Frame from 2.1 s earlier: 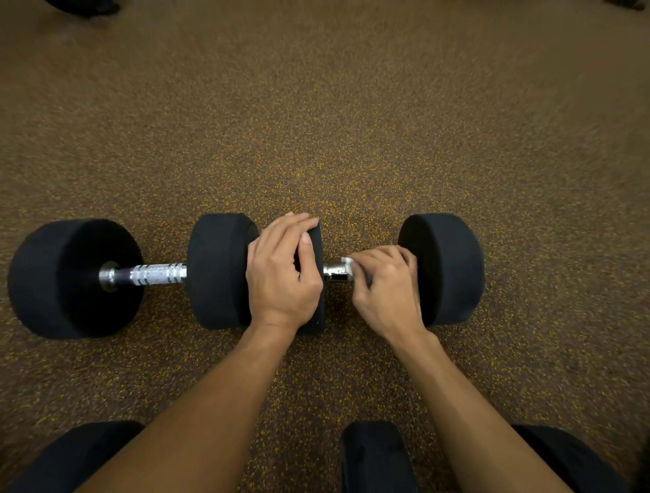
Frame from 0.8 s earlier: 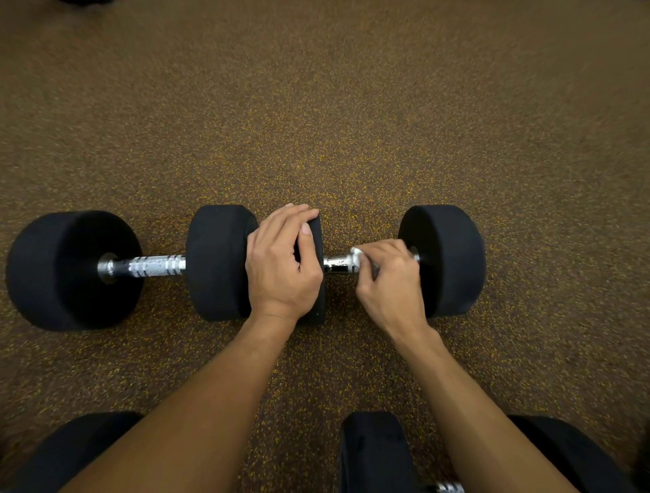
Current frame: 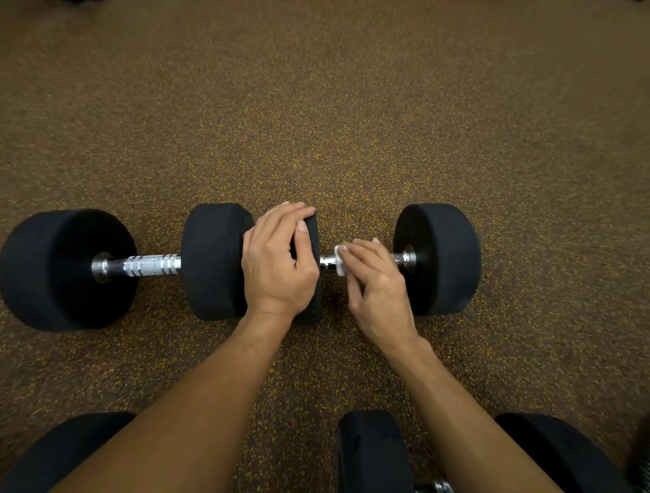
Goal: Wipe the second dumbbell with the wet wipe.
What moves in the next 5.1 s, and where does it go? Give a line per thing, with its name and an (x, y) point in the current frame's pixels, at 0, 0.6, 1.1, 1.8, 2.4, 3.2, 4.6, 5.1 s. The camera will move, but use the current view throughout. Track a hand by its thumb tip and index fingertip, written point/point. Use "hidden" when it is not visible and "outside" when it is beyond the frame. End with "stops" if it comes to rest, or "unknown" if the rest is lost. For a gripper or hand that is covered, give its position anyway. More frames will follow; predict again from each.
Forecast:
white wet wipe: (341, 259) (342, 259) (349, 261) (352, 261) (339, 264) (358, 256) (376, 261) (383, 257)
left hand: (296, 223)/(309, 211) (296, 223)/(308, 211) (296, 222)/(309, 210) (294, 222)/(307, 209) (296, 223)/(309, 210) (295, 223)/(308, 211) (370, 263)/(367, 241) (377, 249)/(382, 248)
right hand: (349, 266)/(344, 246) (352, 266)/(346, 246) (355, 267)/(354, 247) (354, 264)/(354, 245) (340, 264)/(339, 246) (362, 255)/(359, 244) (433, 202)/(425, 198) (434, 204)/(424, 198)

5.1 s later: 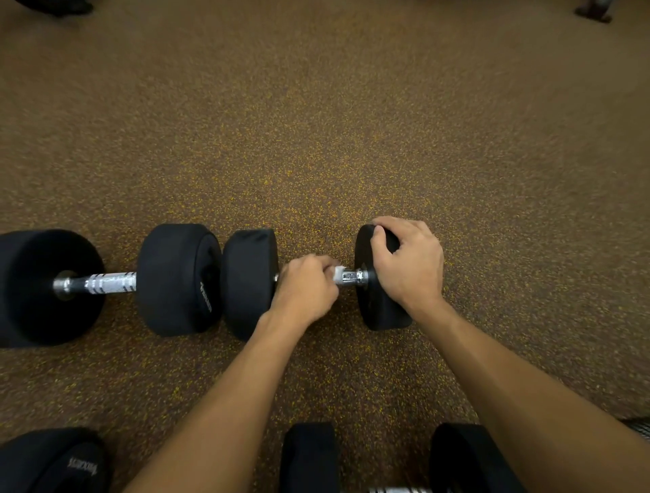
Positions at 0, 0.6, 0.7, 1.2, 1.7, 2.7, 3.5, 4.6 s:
left hand: (331, 267)/(338, 266) (336, 266)/(340, 263) (335, 263)/(341, 264) (331, 264)/(332, 270) (335, 274)/(334, 274) (337, 279)/(335, 271) (335, 288)/(334, 269) (340, 288)/(337, 271)

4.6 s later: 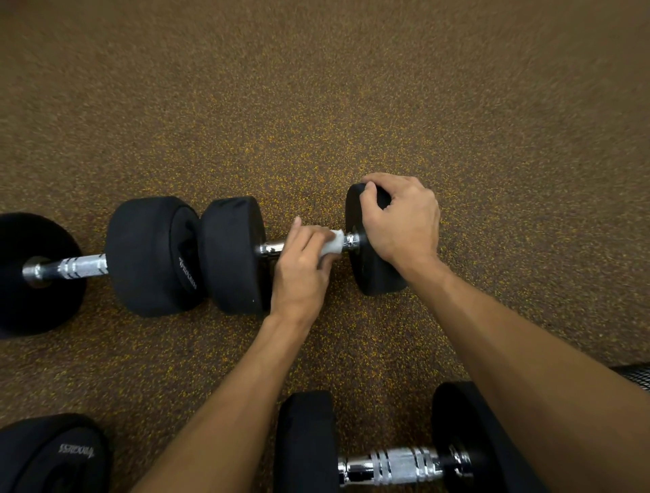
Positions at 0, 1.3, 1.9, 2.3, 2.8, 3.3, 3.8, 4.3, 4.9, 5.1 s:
white wet wipe: (331, 243) (354, 236) (350, 237) (349, 234) (352, 234) (350, 236) (348, 233) stops
left hand: (331, 255)/(326, 237) (351, 229)/(349, 229) (350, 229)/(349, 229) (351, 227)/(348, 228) (351, 242)/(350, 237) (351, 246)/(350, 239) (347, 241)/(344, 239) (343, 242)/(341, 236) (350, 230)/(346, 234) (350, 227)/(348, 231)

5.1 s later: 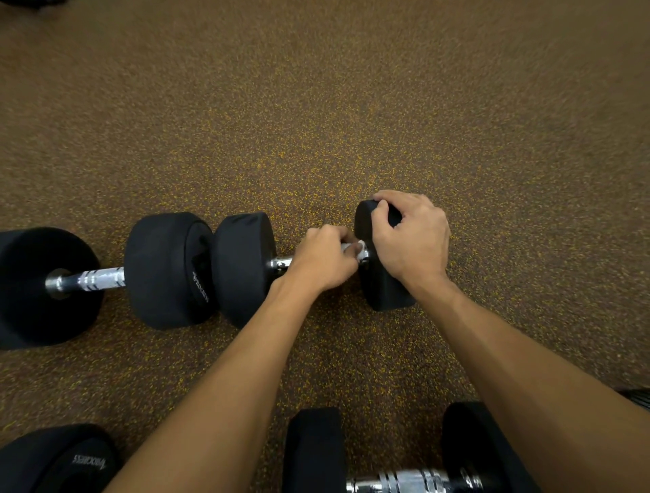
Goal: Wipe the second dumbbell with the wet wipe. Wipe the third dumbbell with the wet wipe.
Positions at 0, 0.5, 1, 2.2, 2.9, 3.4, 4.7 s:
white wet wipe: (352, 248) (348, 253) (355, 258) (359, 250) (345, 258) (277, 254) outside
left hand: (359, 243)/(357, 246) (350, 251)/(347, 253) (349, 267)/(346, 262) (355, 239)/(349, 249) (343, 269)/(340, 253) (282, 236)/(282, 250) outside
right hand: (383, 201)/(373, 194) (383, 201)/(374, 194) (384, 200)/(375, 194) (385, 200)/(375, 193) (384, 201)/(375, 194) (379, 201)/(373, 198) outside

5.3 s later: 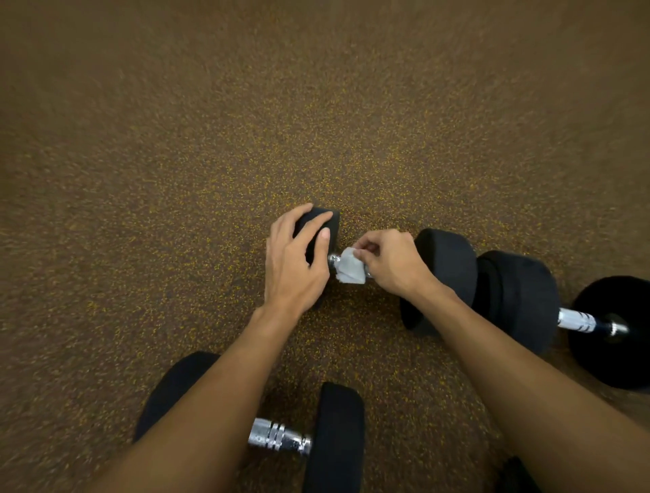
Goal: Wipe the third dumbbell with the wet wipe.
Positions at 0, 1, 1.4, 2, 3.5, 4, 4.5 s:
white wet wipe: (351, 266) (341, 259) (337, 259) (353, 269) (346, 263) (338, 263) (340, 261)
right hand: (356, 249)/(353, 254) (342, 250)/(339, 261) (339, 254)/(336, 258) (349, 259)/(348, 257) (349, 253)/(346, 260) (343, 252)/(344, 264) (346, 246)/(348, 267)

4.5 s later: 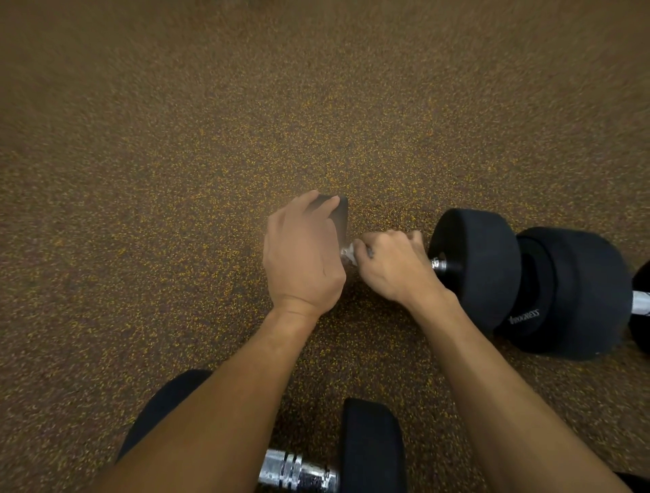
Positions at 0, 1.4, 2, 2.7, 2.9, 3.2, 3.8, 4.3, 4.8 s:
right hand: (358, 236)/(362, 260) (349, 250)/(346, 247) (350, 247)/(348, 248) (362, 251)/(359, 246) (353, 250)/(350, 246) (360, 262)/(357, 246) (356, 254)/(362, 246) (354, 254)/(360, 249) (359, 255)/(365, 244)

